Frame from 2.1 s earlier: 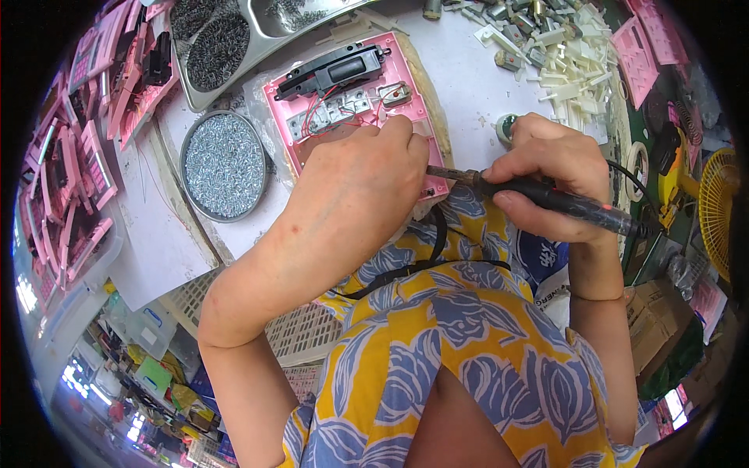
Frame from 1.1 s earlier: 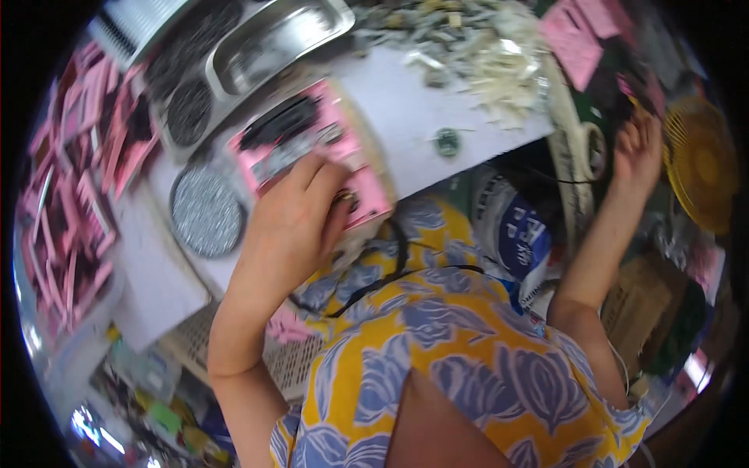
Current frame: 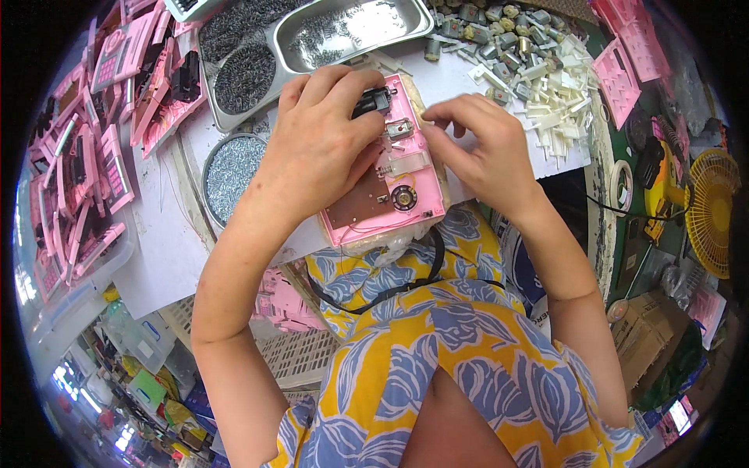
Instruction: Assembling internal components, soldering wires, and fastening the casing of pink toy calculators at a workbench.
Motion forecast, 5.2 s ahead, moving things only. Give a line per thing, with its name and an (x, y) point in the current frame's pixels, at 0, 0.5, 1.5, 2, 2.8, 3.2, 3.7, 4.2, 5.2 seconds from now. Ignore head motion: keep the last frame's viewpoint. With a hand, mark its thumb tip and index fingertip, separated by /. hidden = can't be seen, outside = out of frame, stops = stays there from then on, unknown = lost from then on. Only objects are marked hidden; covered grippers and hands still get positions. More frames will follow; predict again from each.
pink plastic back cover: (616, 82) (616, 82) (616, 82) (616, 82) (616, 82) (618, 87) (618, 95) (350, 118) (354, 165)
left hand: (369, 148)/(369, 129) (375, 151)/(389, 127) (356, 172)/(376, 147) (362, 169)/(385, 140) (344, 173)/(369, 151) (338, 185)/(373, 158) (358, 204)/(382, 141) (335, 173)/(265, 109) (283, 203)/(271, 179)
right hand: (427, 135)/(433, 125) (409, 132)/(423, 125) (413, 130)/(427, 128) (420, 122)/(432, 119) (493, 85)/(498, 81) (604, 61)/(613, 55) (683, 133)/(682, 98) (448, 146)/(445, 82) (437, 139)/(421, 108)

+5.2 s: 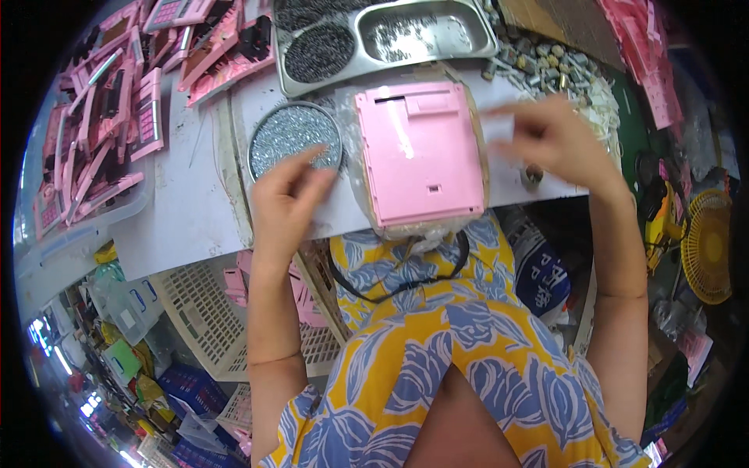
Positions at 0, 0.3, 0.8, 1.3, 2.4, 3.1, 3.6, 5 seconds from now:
grey electric screwdriver: hidden hidden (577, 39) (600, 157) (617, 274) (624, 271) (642, 245) (647, 144)
left hand: (332, 176)/(323, 151) (295, 150)/(287, 158) (382, 181)/(370, 177) (407, 197)/(400, 186) (390, 195)/(374, 190) (445, 210)/(431, 207) (460, 225)/(463, 213) (408, 185)/(410, 172)

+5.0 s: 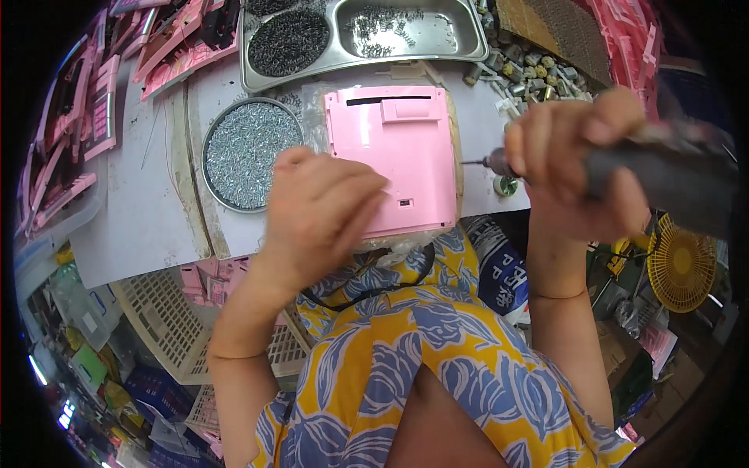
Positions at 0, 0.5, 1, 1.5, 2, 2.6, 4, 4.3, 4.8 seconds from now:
grey electric screwdriver: (632, 173) (639, 251) (634, 262) (631, 102) (571, 57) (558, 106) (399, 1) (331, 19) (361, 54)
left hand: (375, 196)/(378, 184) (425, 226)/(417, 214) (429, 232)/(417, 218) (412, 179)/(396, 181) (407, 188)/(403, 182) (377, 169)/(371, 163) (279, 143)/(269, 144) (324, 153)/(314, 147) (296, 157)/(286, 149)
right hand: (610, 196)/(586, 132) (641, 331)/(621, 236) (633, 353)/(613, 253) (577, 86)/(557, 44) (485, 53)/(485, 51) (565, 176)/(495, 86) (304, 53)/(324, 45) (342, 53)/(291, 28) (285, 125)/(311, 92)

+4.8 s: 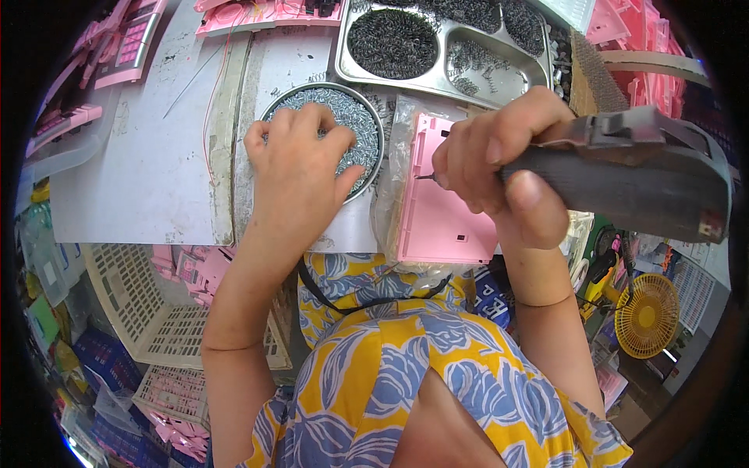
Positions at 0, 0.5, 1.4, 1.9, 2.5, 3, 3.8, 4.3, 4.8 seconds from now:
pink toy calculator body: hidden hidden hidden hidden (442, 232) (258, 290) hidden hidden hidden
pink plastic back cover: (448, 197) (448, 197) (448, 197) (448, 197) (449, 214) (259, 288) hidden hidden hidden
grey electric screwdriver: (597, 175) (585, 159) (610, 299) (552, 349) (655, 347) (663, 346) (678, 144) hidden hidden
left hand: (363, 162)/(358, 150) (352, 142)/(337, 140) (409, 235)/(409, 231) (340, 220)/(357, 172) (450, 201)/(448, 166) (254, 306)/(260, 307) unknown
right hand: (522, 185)/(501, 144) (483, 192)/(481, 154) (575, 363)/(565, 290) (442, 333)/(458, 300) (664, 380)/(670, 347) (652, 358)/(660, 308) (641, 198)/(664, 154) (609, 223)/(631, 177) (519, 125)/(455, 158)

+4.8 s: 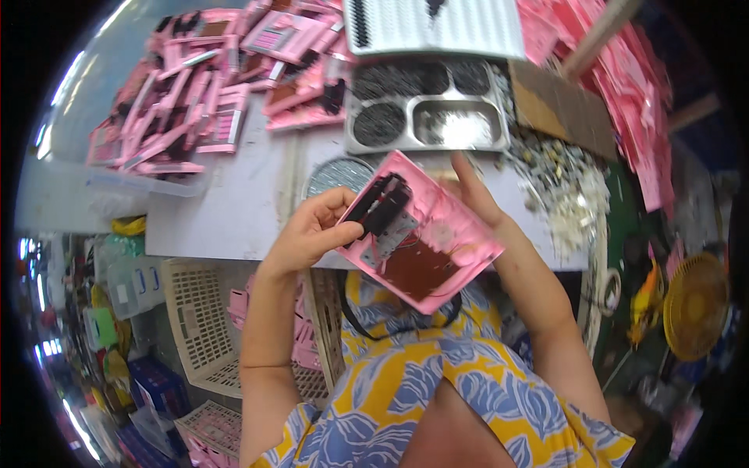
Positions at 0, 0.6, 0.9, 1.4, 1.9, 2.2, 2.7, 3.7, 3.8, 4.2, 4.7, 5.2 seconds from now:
pink toy calculator body: (415, 232) (437, 218) stops
small round black speaker: hidden hidden hidden hidden hidden hidden hidden (443, 228) (451, 241) (450, 251) stops
left hand: (352, 224)/(361, 204) (426, 170)/(424, 148) (420, 278)/(425, 262) (434, 304)/(449, 289) (392, 279)/(386, 277) (392, 290)/(391, 280) (400, 279)/(402, 268) (397, 281)/(400, 266) (397, 282)/(400, 267) (393, 279)/(397, 266) stops
right hand: (452, 151)/(402, 181) (463, 214)/(489, 177) (474, 249)/(496, 192) (460, 288)/(455, 251) (417, 283)/(417, 269) (406, 281)/(414, 273) (377, 34)/(378, 31) (450, 222)/(443, 205) (466, 245)/(461, 234) (460, 262)/(463, 253) (451, 262)/(463, 260) (503, 212)/(506, 199)

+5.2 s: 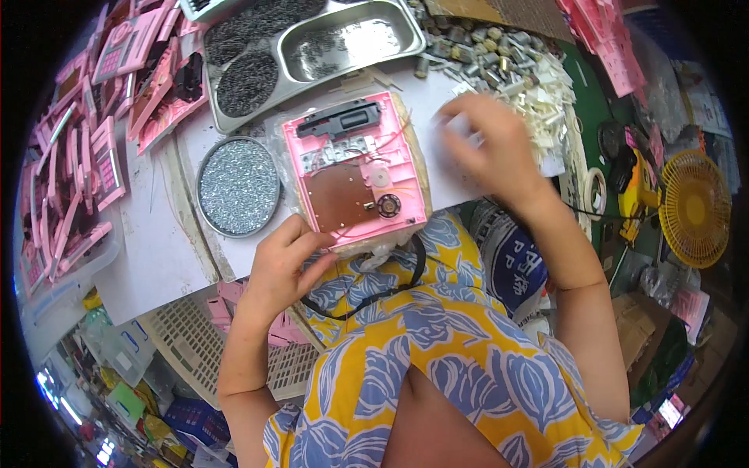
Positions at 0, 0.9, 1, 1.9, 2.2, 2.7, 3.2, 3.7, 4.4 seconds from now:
white plastic latch: hidden (434, 139) (405, 120) (463, 135) (403, 175) (392, 178) stops
small metal motor: hidden hidden hidden hidden hidden hidden hidden (446, 53) (549, 91)
small metal spring: hidden (303, 57) (300, 78) hidden hidden hidden hidden hidden hidden
left hand: (334, 260)/(329, 242) (296, 62)/(301, 54) (287, 75)/(295, 66) (390, 201)/(388, 189) (372, 227)/(372, 205) (383, 225)/(383, 185) (381, 225)/(385, 183) (380, 214)/(379, 177) (499, 83)/(488, 79)
right hand: (445, 132)/(445, 114) (443, 155)/(440, 124) (412, 140)/(409, 108) (475, 147)/(462, 122) (426, 186)/(419, 164) (404, 189)/(401, 173) (451, 113)/(447, 99) (445, 71)/(450, 45) (556, 100)/(556, 101)

